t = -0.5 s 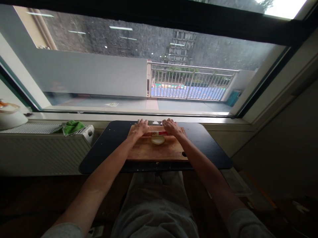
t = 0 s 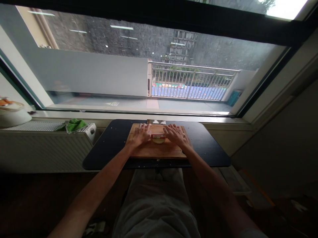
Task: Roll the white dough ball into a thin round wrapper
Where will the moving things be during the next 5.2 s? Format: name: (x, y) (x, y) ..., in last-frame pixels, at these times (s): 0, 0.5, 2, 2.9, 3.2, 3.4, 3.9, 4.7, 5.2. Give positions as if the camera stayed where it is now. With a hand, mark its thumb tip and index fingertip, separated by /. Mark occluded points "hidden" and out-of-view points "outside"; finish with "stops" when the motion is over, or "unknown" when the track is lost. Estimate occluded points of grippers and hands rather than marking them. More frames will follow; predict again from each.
wooden rolling pin: (158, 136) (159, 141) (172, 123) (159, 135) (158, 133) (158, 133) (158, 135) (159, 141) (159, 139)
white dough: (159, 139) (159, 139) (160, 132) (159, 139) stops
left hand: (149, 131)/(150, 125) (150, 138)/(152, 133) (161, 125)/(158, 129) (151, 128)/(150, 129) (149, 127)/(149, 127) (149, 127)/(150, 125) (153, 132)/(154, 127) (153, 139)/(153, 133) (154, 136)/(153, 129)
right hand: (166, 130)/(163, 127) (167, 140)/(166, 135) (178, 133)/(178, 129) (163, 135)/(161, 132) (163, 126)/(162, 125) (164, 127)/(161, 123) (166, 131)/(164, 127) (167, 138)/(166, 133) (166, 136)/(165, 131)

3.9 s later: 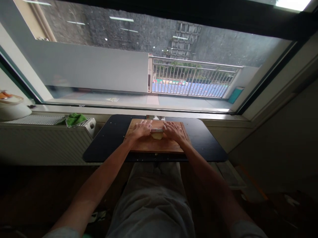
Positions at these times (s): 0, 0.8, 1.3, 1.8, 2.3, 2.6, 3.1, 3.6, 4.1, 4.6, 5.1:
left hand: (152, 127)/(153, 122) (152, 134)/(152, 129) (153, 132)/(152, 125) (152, 127)/(152, 122) (152, 123)/(152, 118) (151, 127)/(153, 121) (151, 128)/(151, 125) (151, 126)/(150, 119) (152, 123)/(149, 115) (152, 127)/(152, 120) (152, 127)/(152, 121)
right hand: (165, 127)/(163, 123) (165, 133)/(165, 129) (165, 131)/(165, 127) (165, 126)/(164, 122) (164, 121)/(162, 118) (165, 125)/(163, 122) (166, 132)/(164, 127) (166, 131)/(164, 124) (165, 125)/(163, 119) (165, 125)/(161, 120) (167, 130)/(163, 124)

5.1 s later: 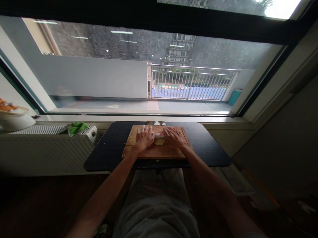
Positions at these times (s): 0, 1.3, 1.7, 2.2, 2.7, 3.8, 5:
wooden rolling pin: (160, 138) (161, 140) (160, 139) (160, 135) (158, 134) (168, 121) (158, 142)
left hand: (153, 132)/(152, 127) (152, 135)/(153, 131) (154, 133)/(154, 128) (153, 128)/(153, 126) (152, 127)/(152, 125) (160, 134)/(155, 134) (147, 136)/(148, 128)
right hand: (168, 135)/(163, 130) (166, 139)/(166, 134) (167, 137)/(165, 133) (167, 132)/(163, 126) (164, 132)/(161, 128) (174, 127)/(174, 129) (165, 136)/(164, 133)

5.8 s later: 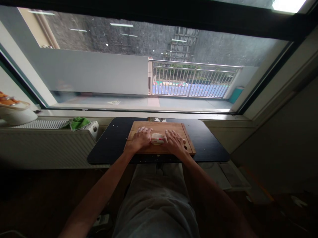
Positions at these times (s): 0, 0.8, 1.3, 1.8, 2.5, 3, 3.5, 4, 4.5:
wooden rolling pin: (158, 140) (158, 138) (157, 135) (158, 132) (158, 134) (159, 137) stops
left hand: (150, 136)/(152, 130) (150, 131)/(151, 127) (149, 124)/(150, 121) (150, 118)/(151, 116) unknown
right hand: (165, 137)/(165, 130) (165, 134)/(164, 127) (165, 130)/(162, 125) (165, 121)/(165, 121) (166, 129)/(164, 123) (167, 132)/(165, 128) (167, 135)/(166, 132) (164, 136)/(166, 132) (164, 132)/(164, 129)

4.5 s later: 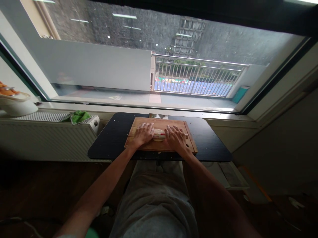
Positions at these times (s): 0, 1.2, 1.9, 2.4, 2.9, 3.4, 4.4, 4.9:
wooden rolling pin: (160, 136) (160, 129) (160, 130) (162, 132) (163, 134) (162, 133) (160, 128) (160, 127)
left hand: (153, 128)/(153, 124) (154, 118)/(154, 117) (154, 123)/(153, 121) (155, 127)/(154, 125) (155, 130)/(155, 127) (154, 129)/(153, 123) (152, 117)/(153, 116) (151, 117)/(152, 116)
right hand: (166, 129)/(166, 126) (167, 123)/(165, 121) (165, 123)/(164, 120) (170, 133)/(165, 127) (169, 133)/(166, 128) (168, 130)/(167, 126) (167, 120)/(166, 119) unknown

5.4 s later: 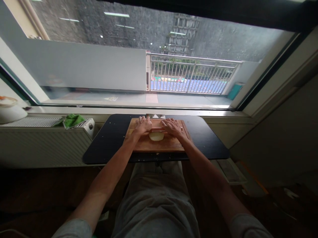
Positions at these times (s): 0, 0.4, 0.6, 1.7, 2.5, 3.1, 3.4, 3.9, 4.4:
wooden rolling pin: (158, 130) (159, 131) (159, 133) (158, 131) (159, 127) (160, 115) (161, 113) (159, 111) (158, 116)
left hand: (151, 121)/(150, 119) (151, 126)/(151, 121) (151, 128)/(151, 122) (151, 125)/(151, 118) (157, 129)/(155, 127) (153, 120)/(152, 120) (154, 118)/(153, 118) (153, 116)/(152, 117) (152, 121)/(151, 121)

